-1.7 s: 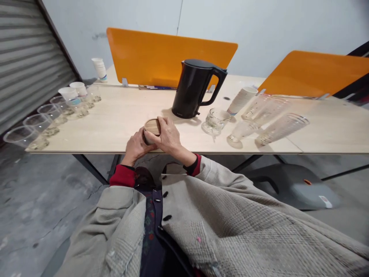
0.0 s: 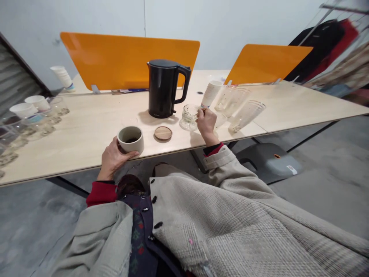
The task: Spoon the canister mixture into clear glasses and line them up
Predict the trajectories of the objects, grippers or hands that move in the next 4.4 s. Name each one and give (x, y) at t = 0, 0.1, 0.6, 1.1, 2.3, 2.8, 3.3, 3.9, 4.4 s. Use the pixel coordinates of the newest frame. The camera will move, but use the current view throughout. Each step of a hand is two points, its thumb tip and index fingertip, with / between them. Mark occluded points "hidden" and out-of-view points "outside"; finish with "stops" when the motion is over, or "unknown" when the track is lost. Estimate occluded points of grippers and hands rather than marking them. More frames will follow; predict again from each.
long gold spoon: (197, 113) (197, 114) (183, 106) (141, 130) (143, 124) (144, 111) (137, 113) (138, 114) (138, 117)
right hand: (199, 108)/(195, 113) (201, 107)/(197, 113) (199, 105)/(193, 107) (152, 126)/(149, 130) (148, 110)/(151, 117) (156, 100)/(154, 106) (141, 109)/(142, 113) (144, 106)/(145, 111) (140, 110)/(142, 114)

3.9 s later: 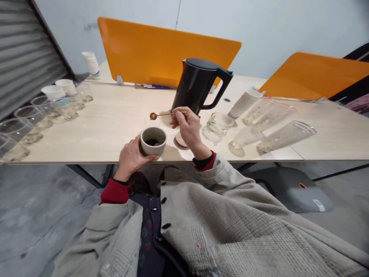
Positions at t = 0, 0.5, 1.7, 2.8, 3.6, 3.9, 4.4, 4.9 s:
grey ceramic canister: (153, 142) (152, 142) (149, 140) (151, 142) (147, 145) (175, 133) (161, 105) (151, 107)
round wooden lid: (180, 140) (180, 140) (180, 140) (166, 131) (150, 136) (178, 122) (162, 96) (151, 100)
long gold spoon: (166, 114) (165, 117) (229, 123) hidden hidden hidden hidden hidden
left hand: (157, 155)/(145, 135) (157, 154)/(144, 136) (154, 152)/(141, 137) (155, 153)/(143, 135) (155, 154)/(145, 134) (155, 157)/(148, 136) (154, 156)/(152, 144) (155, 157)/(152, 145)
right hand: (176, 107)/(173, 112) (171, 111)/(169, 115) (237, 122)/(236, 122) (159, 139)/(162, 120) (145, 149)/(144, 129) (172, 131)/(174, 115) (159, 104)/(161, 92) (149, 107)/(150, 97)

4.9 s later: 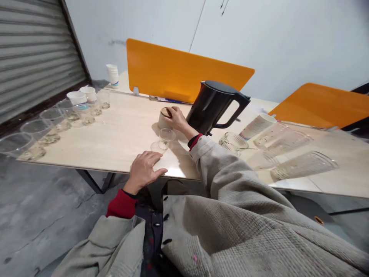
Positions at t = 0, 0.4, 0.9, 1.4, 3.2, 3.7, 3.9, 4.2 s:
black electric kettle: (210, 108) (210, 108) (210, 108) (210, 108) (222, 155) (214, 152) (211, 149) (210, 148)
left hand: (165, 170)/(163, 157) (164, 166)/(162, 153) (161, 161)/(159, 149) (160, 161)/(158, 150) (217, 175)/(200, 153) (214, 169)/(197, 156) (211, 166)/(196, 154) (207, 163)/(195, 155)
right hand: (163, 119)/(165, 110) (175, 115)/(178, 108) (165, 134)/(163, 129) (195, 116)/(198, 110) (271, 129)/(278, 140) (237, 107)/(249, 113) (227, 105)/(238, 112) (216, 106)/(233, 111)

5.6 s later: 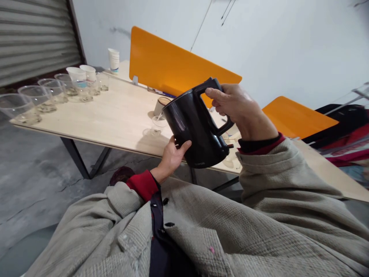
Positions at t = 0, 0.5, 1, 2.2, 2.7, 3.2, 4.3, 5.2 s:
black electric kettle: (195, 129) (200, 123) (195, 108) (204, 102) stops
left hand: (192, 139)/(184, 138) (191, 141)/(183, 130) (154, 136)/(153, 130) (144, 127)/(144, 118) (148, 133)/(151, 121) (144, 129)/(147, 121) stops

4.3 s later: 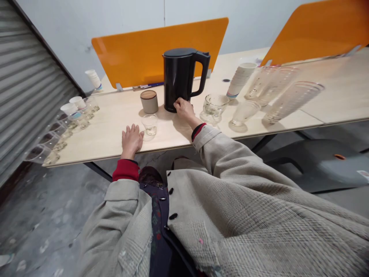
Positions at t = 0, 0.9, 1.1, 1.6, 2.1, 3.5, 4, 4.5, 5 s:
left hand: (142, 131)/(139, 126) (142, 132)/(140, 125) (143, 132)/(141, 126) (144, 133)/(143, 126) (144, 132)/(142, 126) (144, 132)/(142, 126) (145, 133)/(147, 127) (144, 133)/(144, 126) (144, 133)/(143, 126)
right hand: (175, 103)/(174, 104) (155, 136)/(162, 123) stops

